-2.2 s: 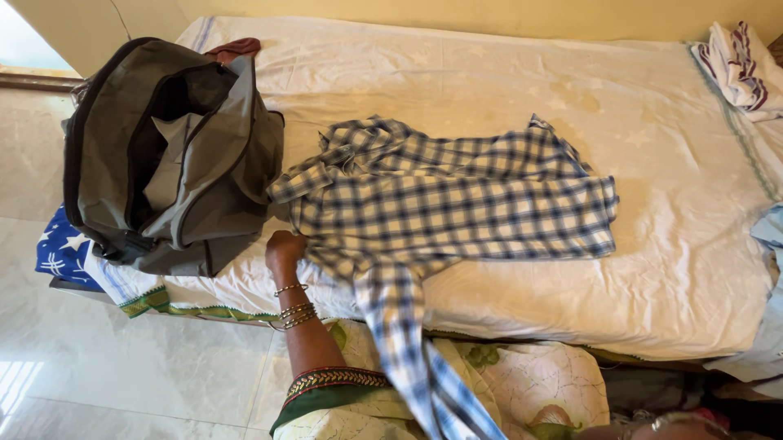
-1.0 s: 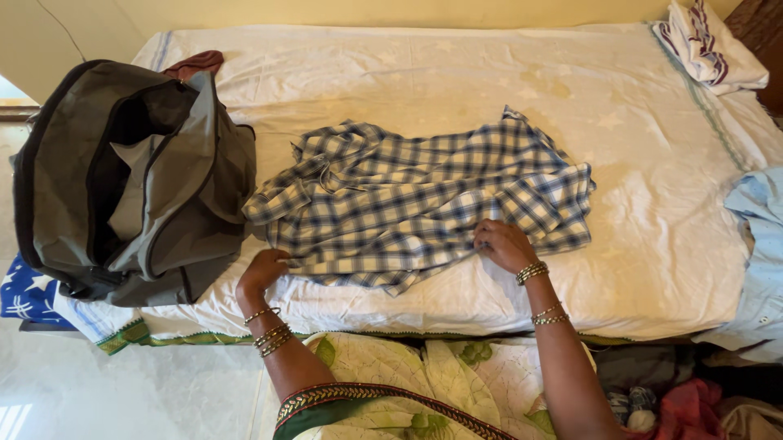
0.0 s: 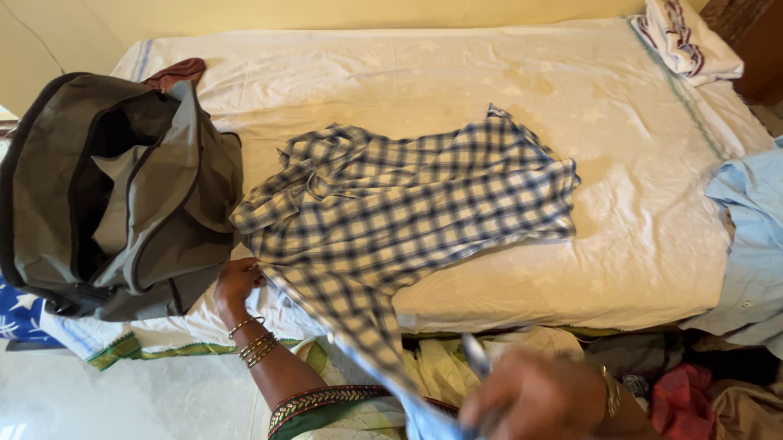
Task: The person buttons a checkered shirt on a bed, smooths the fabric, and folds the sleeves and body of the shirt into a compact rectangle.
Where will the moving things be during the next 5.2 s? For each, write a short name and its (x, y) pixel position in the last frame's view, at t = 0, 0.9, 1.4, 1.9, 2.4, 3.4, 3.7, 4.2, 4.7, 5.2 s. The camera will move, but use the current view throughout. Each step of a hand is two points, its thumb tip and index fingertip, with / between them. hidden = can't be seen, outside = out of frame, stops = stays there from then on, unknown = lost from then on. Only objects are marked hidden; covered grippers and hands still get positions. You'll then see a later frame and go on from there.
blue and white checkered shirt: (404, 205) (402, 207) (398, 208) (404, 206) (407, 206) (417, 208) (418, 203) (427, 201) (424, 113) (417, 212)
left hand: (260, 267)/(262, 264) (252, 257)/(247, 262) (262, 256)/(253, 255) (350, 254)/(346, 241) (394, 303)/(414, 283) (387, 294)/(386, 262) (353, 263)/(355, 263) (300, 221)/(299, 224) (225, 94)/(229, 87) (300, 268)/(298, 257)
right hand: outside (516, 246)/(513, 229) (564, 211)/(558, 204) (563, 231)/(557, 222) (550, 252)/(552, 235) (662, 195)/(656, 193) (659, 188)/(658, 184) (602, 173)/(598, 163) (736, 72)/(746, 57) (571, 272)/(566, 261)

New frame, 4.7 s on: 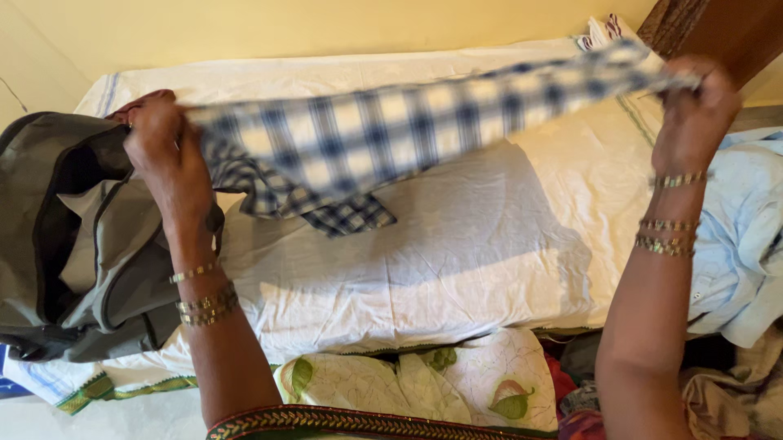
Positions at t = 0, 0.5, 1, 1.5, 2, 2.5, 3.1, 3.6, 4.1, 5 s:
blue and white checkered shirt: (385, 137) (390, 228) (393, 236) (390, 236) (407, 245) (391, 241) (391, 241) (387, 236) (387, 235) (394, 232)
left hand: (187, 126)/(190, 120) (275, 291)/(272, 280) (277, 298)/(276, 286) (340, 316)/(328, 319) (312, 315)/(291, 338) (242, 288)/(236, 284) (224, 281)/(216, 279) (284, 247)/(291, 242) (298, 249)/(294, 252) (303, 245)/(298, 246)
right hand: (666, 91)/(672, 78) (541, 278)/(535, 268) (561, 295)/(544, 288) (503, 261)/(511, 250) (511, 243)/(519, 221) (519, 258)/(530, 259) (451, 282)/(453, 281) (388, 257)/(384, 240) (411, 253)/(410, 233) (526, 205)/(534, 209)

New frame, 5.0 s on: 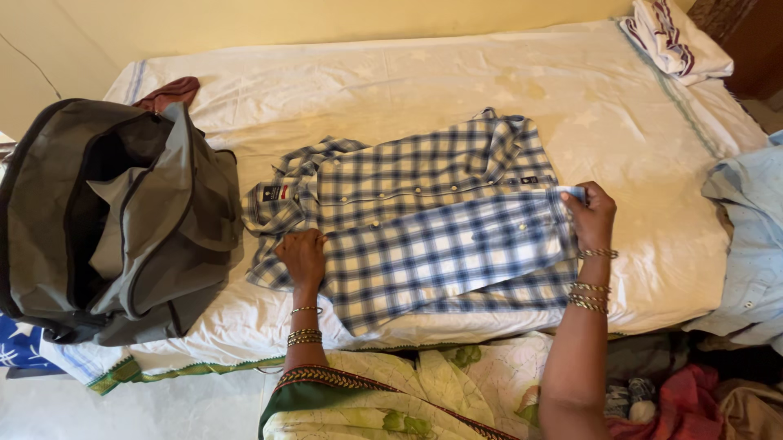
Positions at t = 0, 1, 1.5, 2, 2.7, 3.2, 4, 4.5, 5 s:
blue and white checkered shirt: (418, 224) (417, 226) (416, 225) (413, 225) (410, 227) (408, 227) (415, 221) (415, 211) (404, 213)
left hand: (325, 236)/(320, 237) (285, 246)/(277, 236) (279, 271)/(266, 276) (265, 294)/(253, 294) (253, 292)/(251, 276) (247, 274)/(253, 273) (264, 252)/(265, 247) (269, 249)/(256, 234) (282, 262)/(279, 253)
right hand: (562, 195)/(570, 199) (566, 237)/(580, 218) (570, 234)/(589, 223) (569, 246)/(579, 246) (581, 221)/(590, 218) (581, 240)/(588, 252) (511, 294)/(517, 285) (521, 295)/(529, 263) (545, 254)/(544, 236)

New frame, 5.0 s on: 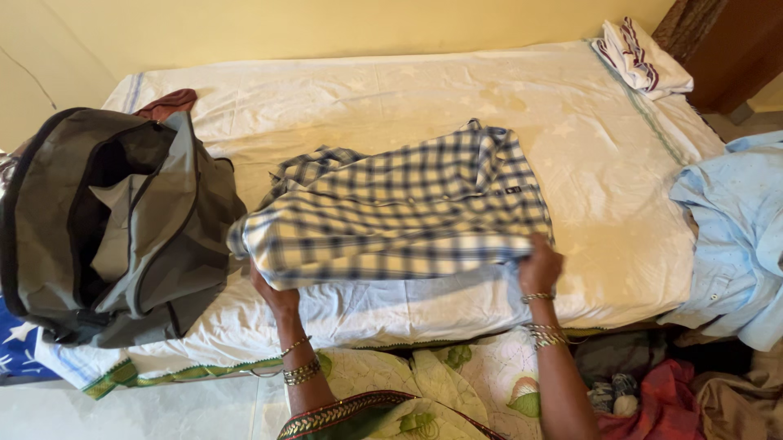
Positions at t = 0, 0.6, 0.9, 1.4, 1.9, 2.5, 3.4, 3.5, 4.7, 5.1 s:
blue and white checkered shirt: (401, 211) (423, 267) (434, 152) (421, 142) (413, 145) (445, 175) (436, 176) (430, 169) (436, 183) (430, 197)
left hand: (285, 255)/(281, 247) (318, 164)/(306, 145) (325, 101)/(313, 77) (321, 237)/(293, 251) (286, 216)/(291, 218) (306, 236)/(318, 235) (279, 258)/(292, 260) (285, 248)/(289, 238) (262, 240)/(258, 239) (279, 264)/(268, 261)
right hand: (531, 253)/(530, 236) (561, 190)/(576, 169) (563, 87)/(596, 55) (504, 213)/(540, 199) (536, 164)/(528, 152) (454, 290)/(449, 266) (434, 250)/(441, 238) (492, 162)/(477, 165) (583, 265)/(576, 258) (551, 271)/(569, 301)

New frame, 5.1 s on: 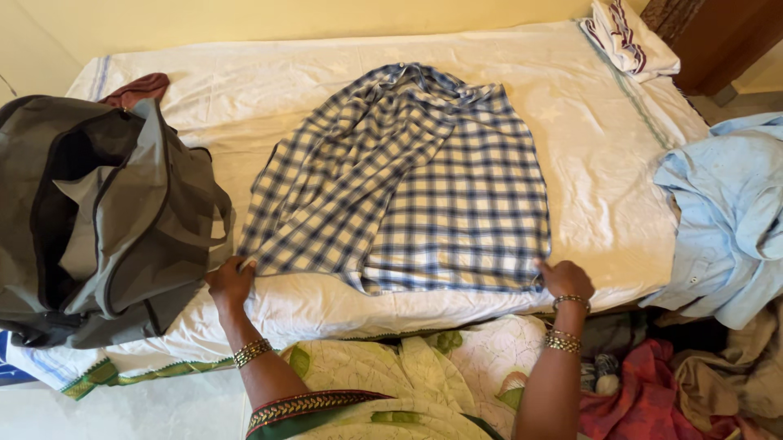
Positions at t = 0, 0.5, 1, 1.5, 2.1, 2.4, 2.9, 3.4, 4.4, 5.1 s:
blue and white checkered shirt: (410, 189) (407, 191) (404, 196) (398, 192) (410, 191) (402, 193) (391, 184) (401, 192) stops
left hand: (256, 264)/(244, 260) (240, 268)/(239, 269) (233, 272)/(231, 272) (264, 258)/(249, 251) (251, 270)/(243, 265) (240, 255)/(234, 264) (237, 260)/(235, 259) (230, 262)/(225, 259) (248, 279)/(240, 271) (235, 238)/(233, 234)
right hand: (534, 261)/(551, 292) (552, 273)/(558, 273) (564, 285)/(563, 272) (406, 162)/(399, 162) (392, 135)/(384, 132) (391, 77)/(380, 74) (488, 155)/(487, 159) (523, 200)/(518, 197) (550, 254)/(553, 249) (617, 198)/(624, 202)

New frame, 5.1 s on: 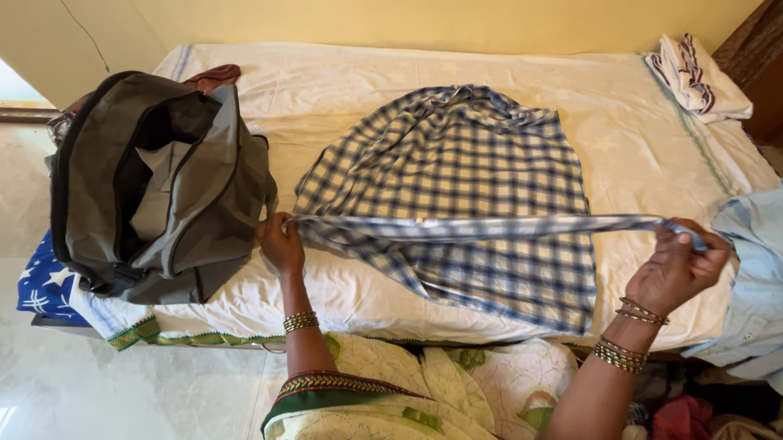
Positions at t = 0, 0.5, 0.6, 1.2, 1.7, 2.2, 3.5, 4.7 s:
left hand: (292, 224)/(291, 221) (277, 230)/(277, 225) (273, 240)/(275, 232) (341, 290)/(355, 280) (283, 239)/(286, 243) (295, 219)/(296, 222) (397, 277)/(396, 257) (320, 224)/(293, 219)
right hand: (680, 233)/(688, 239) (672, 291)/(711, 288) (611, 303)/(640, 298) (572, 139)/(583, 139) (597, 101)/(613, 112) (694, 168)/(695, 158) (599, 289)/(606, 277) (575, 306)/(588, 305)

